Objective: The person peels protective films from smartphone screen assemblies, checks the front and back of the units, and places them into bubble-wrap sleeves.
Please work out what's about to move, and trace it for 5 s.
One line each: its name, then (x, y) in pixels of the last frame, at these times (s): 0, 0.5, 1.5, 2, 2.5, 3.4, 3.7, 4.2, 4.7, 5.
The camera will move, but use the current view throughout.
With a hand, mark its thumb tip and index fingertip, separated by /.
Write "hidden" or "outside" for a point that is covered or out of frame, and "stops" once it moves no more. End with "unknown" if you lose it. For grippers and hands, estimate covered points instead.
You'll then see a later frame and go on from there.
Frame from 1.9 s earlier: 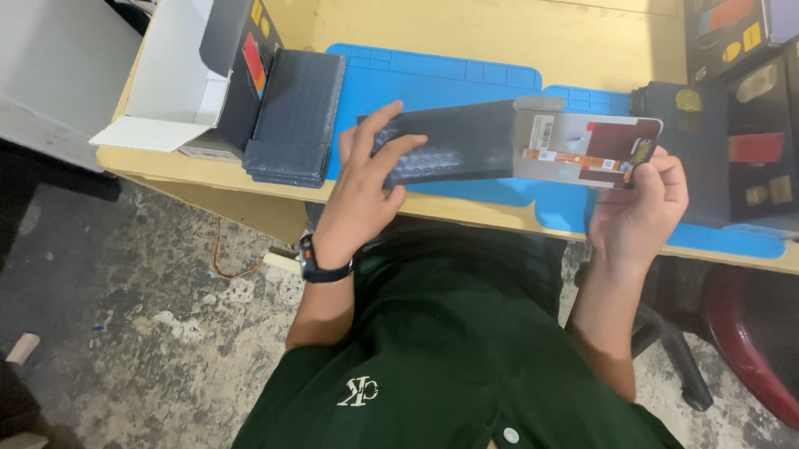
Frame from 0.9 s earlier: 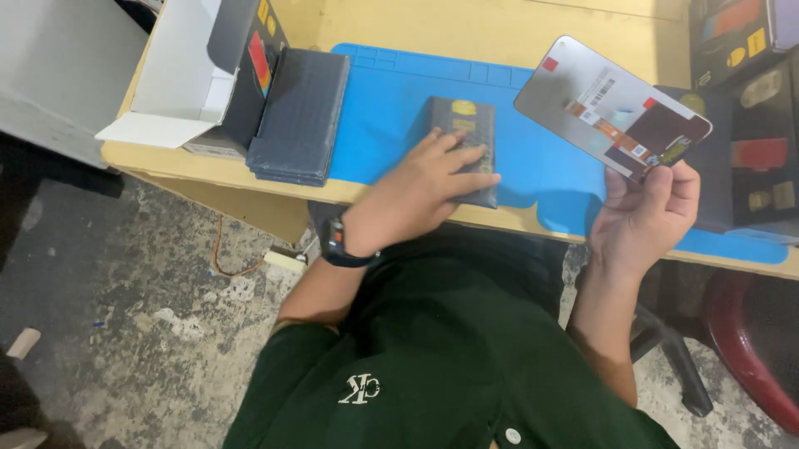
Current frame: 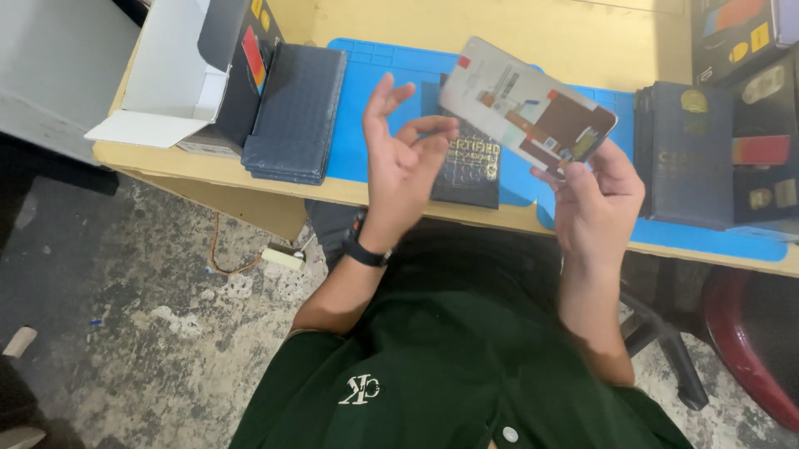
smartphone screen assembly: (528, 109) (512, 100) (499, 129) (501, 130) (490, 124) (504, 151) stops
clear protective film: hidden (512, 100) (499, 129) (493, 134) (488, 201) (500, 204) stops
left hand: (443, 137)/(393, 80) (466, 167)/(466, 114) (441, 172)/(444, 122) (440, 165)/(449, 123) (434, 162)/(440, 116) (435, 174)/(440, 112) (438, 175)/(443, 113) (438, 176)/(446, 114) stops
right hand: (567, 162)/(577, 135) (454, 188)/(464, 155) (581, 133)/(581, 128) (548, 134)/(543, 154) (565, 216)/(568, 227) (577, 203)/(574, 210) stops

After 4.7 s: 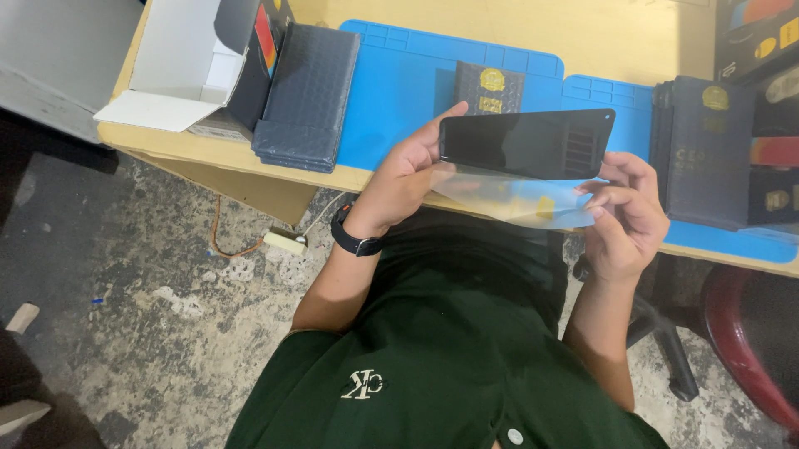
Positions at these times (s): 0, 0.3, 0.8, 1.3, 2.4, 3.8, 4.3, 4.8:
smartphone screen assembly: (524, 145) (524, 145) (525, 145) (524, 144) (523, 145) (522, 172) (520, 176) (524, 180)
clear protective film: (514, 200) (514, 200) (515, 200) (514, 200) (523, 177) stops
left hand: (454, 164)/(468, 104) (453, 165)/(467, 104) (453, 165)/(467, 104) (454, 165)/(467, 105) (455, 165)/(469, 102) (448, 159)/(472, 141) (445, 142)/(461, 145) (454, 151)/(472, 150)

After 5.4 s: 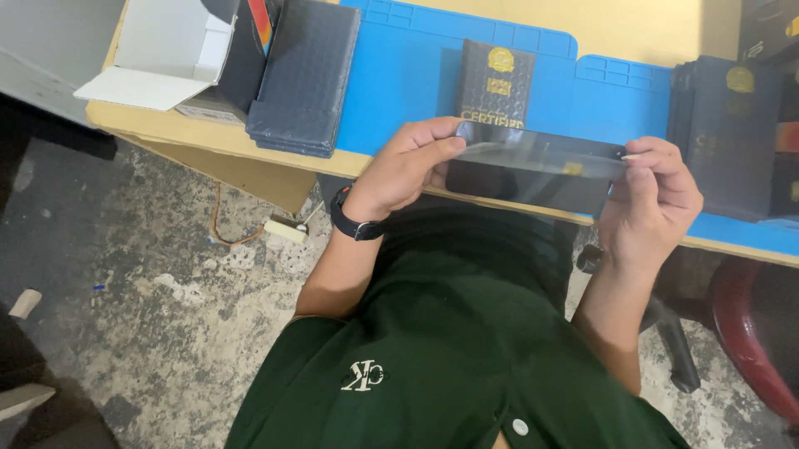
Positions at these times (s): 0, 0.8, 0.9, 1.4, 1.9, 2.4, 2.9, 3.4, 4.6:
smartphone screen assembly: (534, 168) (539, 167) (540, 169) (541, 177) (533, 155) (532, 140) (516, 76) (533, 78) (534, 71)
clear protective film: (539, 155) (545, 151) (547, 154) (548, 189) (533, 155) (532, 140) (516, 76) (533, 78) (534, 71)
left hand: (462, 139)/(453, 159) (465, 141)/(460, 158) (466, 144)/(462, 160) (470, 148)/(497, 144) (460, 141)/(480, 116) (453, 134)/(473, 114) (443, 130)/(441, 88) (467, 140)/(463, 100) (476, 127)/(484, 75)
right hand: (636, 162)/(631, 165) (644, 166)/(635, 173) (648, 171)/(642, 180) (629, 234)/(621, 251) (632, 220)/(621, 225) (498, 210)/(498, 141) (582, 174)/(595, 117) (548, 114)/(531, 130) (508, 116)/(523, 123)

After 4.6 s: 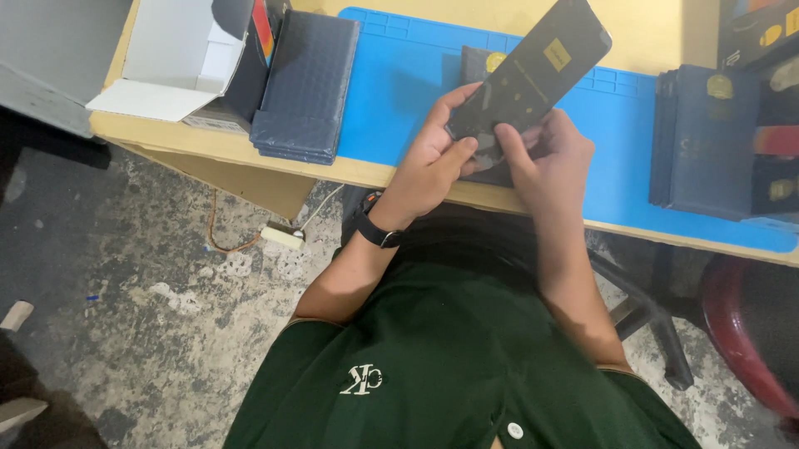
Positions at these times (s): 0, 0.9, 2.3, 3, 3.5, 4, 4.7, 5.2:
smartphone screen assembly: (529, 82) (521, 67) (547, 73) (515, 91) (537, 86) (487, 81) (517, 97) (531, 97)
clear protective film: (529, 82) (521, 67) (547, 73) (515, 91) (537, 86) hidden hidden hidden
left hand: (475, 136)/(482, 87) (459, 122)/(468, 79) (469, 134)/(478, 82) (454, 122)/(474, 113) (471, 137)/(471, 89) (489, 159)/(488, 92) (485, 147)/(500, 95) (481, 157)/(509, 107)
right hand: (505, 125)/(519, 131) (469, 127)/(500, 118) (511, 133)/(506, 107) (502, 147)/(490, 147) (513, 144)/(501, 135) (466, 175)/(480, 117) (512, 153)/(522, 133) (492, 181)/(499, 176)

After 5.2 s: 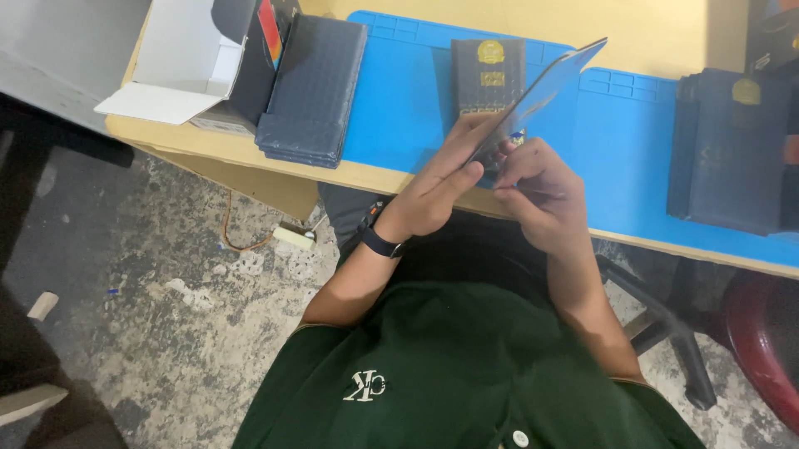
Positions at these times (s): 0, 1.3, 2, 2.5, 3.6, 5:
smartphone screen assembly: (534, 102) (455, 93) stops
left hand: (480, 164)/(511, 113) (450, 179)/(456, 82) (440, 189)/(460, 83) (441, 181)/(461, 80) (443, 168)/(457, 78) (443, 166)/(457, 77)
right hand: (493, 189)/(501, 183) (480, 239)/(459, 188) (478, 220)/(461, 179) (479, 229)/(459, 186) (477, 225)/(458, 188) (474, 222)/(457, 188)

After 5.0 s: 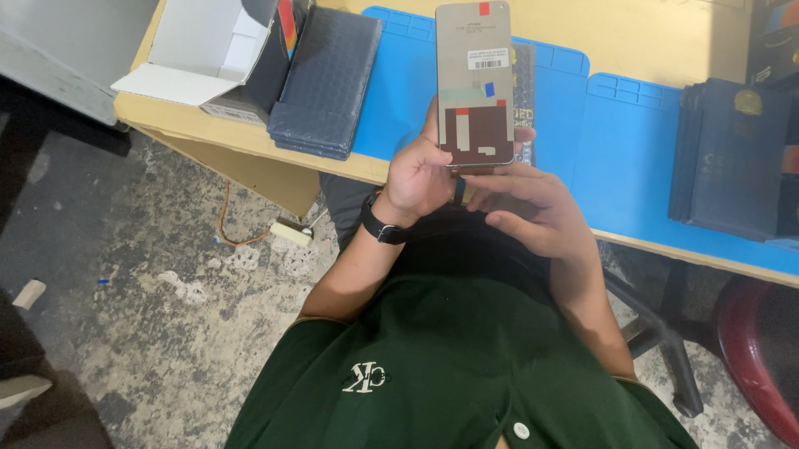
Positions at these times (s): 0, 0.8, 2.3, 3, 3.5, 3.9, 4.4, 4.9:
smartphone screen assembly: (474, 84) (429, 71) (505, 91) (504, 82) (516, 82) (510, 84) (515, 91) (519, 95)
left hand: (457, 161)/(474, 73) (446, 126)/(425, 60) (498, 177)/(500, 96) (490, 152)/(493, 81) (509, 165)/(508, 88) (501, 162)/(490, 80) (511, 172)/(502, 80) (502, 168)/(510, 100)
right hand: (486, 216)/(471, 182) (541, 242)/(511, 230) (505, 214)/(510, 199) (486, 187)/(551, 107) (479, 176)/(558, 102) (487, 181)/(559, 112) (513, 179)/(551, 137) (520, 198)/(524, 182)

